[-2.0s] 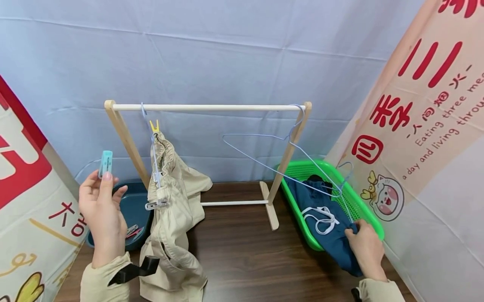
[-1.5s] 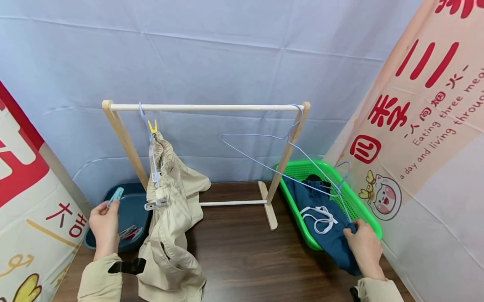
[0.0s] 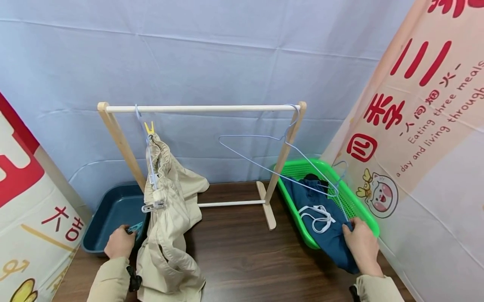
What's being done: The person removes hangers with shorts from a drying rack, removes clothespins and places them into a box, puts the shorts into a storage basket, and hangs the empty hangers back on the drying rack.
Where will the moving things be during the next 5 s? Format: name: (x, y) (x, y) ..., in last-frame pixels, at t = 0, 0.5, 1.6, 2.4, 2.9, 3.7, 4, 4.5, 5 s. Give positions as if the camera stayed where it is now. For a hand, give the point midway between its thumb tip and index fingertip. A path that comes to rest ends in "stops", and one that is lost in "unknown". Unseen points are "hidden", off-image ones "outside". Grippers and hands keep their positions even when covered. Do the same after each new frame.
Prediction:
dark blue shorts with white drawstring: (324, 221) (324, 221) (324, 211) (326, 211) (332, 212) (338, 216) (339, 215) (344, 221) (349, 221)
light blue notched wire hanger: (334, 190) (334, 191) (339, 182) (339, 181) (349, 180) (358, 185) (358, 186) (353, 189) (353, 192)
left hand: (138, 230) (136, 229) (115, 173) (180, 173) (242, 205) (261, 221) (261, 221) (258, 220) (258, 213)
right hand: (353, 225) (354, 225) (358, 216) (363, 215) (379, 215) (400, 221) (401, 221) (404, 221) (409, 215)

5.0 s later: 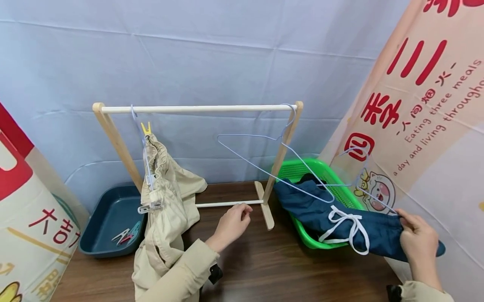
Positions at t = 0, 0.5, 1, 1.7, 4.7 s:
dark blue shorts with white drawstring: (346, 221) (337, 221) (332, 221) (323, 221) (319, 225)
light blue notched wire hanger: (350, 191) (335, 195) (327, 199) (321, 196) (317, 197)
left hand: (255, 213) (266, 205) (280, 208) (279, 210) (286, 208)
right hand: (406, 213) (386, 206) (376, 203) stops

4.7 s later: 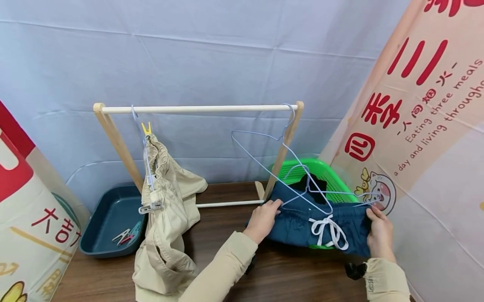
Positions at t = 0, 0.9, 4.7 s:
dark blue shorts with white drawstring: (319, 225) (315, 226) (325, 214)
light blue notched wire hanger: (318, 197) (325, 205) hidden
left hand: (286, 208) (294, 209) (112, 147)
right hand: (373, 203) (343, 207) unknown

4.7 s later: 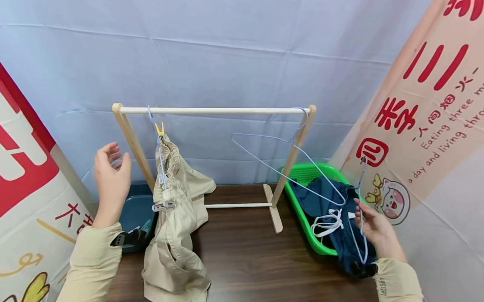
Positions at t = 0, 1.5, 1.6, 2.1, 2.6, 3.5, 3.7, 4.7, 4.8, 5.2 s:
light blue notched wire hanger: hidden (357, 194) (361, 187) (373, 172) (399, 173) (309, 172) (297, 166) (283, 158) stops
left hand: (128, 146) (143, 143) stops

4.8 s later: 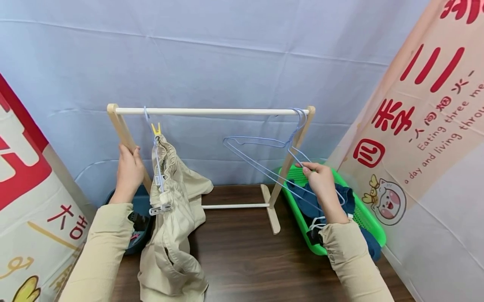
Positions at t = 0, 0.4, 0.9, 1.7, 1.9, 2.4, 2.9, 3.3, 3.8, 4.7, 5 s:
beige shorts clipped to a hanger: (175, 216) (175, 216) (175, 216) (175, 216) (175, 216) (174, 217) (173, 219) (174, 219) (176, 219) (185, 214) (191, 212)
right hand: (307, 165) (306, 163) (306, 159) (218, 172) (196, 176) (163, 181) (174, 176) (178, 176) (180, 174) (198, 170) (209, 171)

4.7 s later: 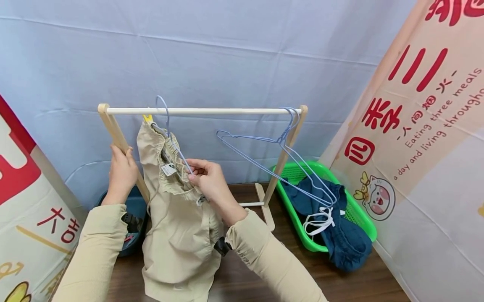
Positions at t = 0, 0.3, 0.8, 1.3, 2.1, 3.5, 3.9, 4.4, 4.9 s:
beige shorts clipped to a hanger: (180, 214) (185, 212) (200, 218) (212, 224) (237, 220) (314, 213) (326, 218) (332, 226) (331, 234)
right hand: (192, 170) (204, 171) (226, 177) (241, 189) (285, 189) (408, 211) (428, 221) (429, 232) (419, 241)

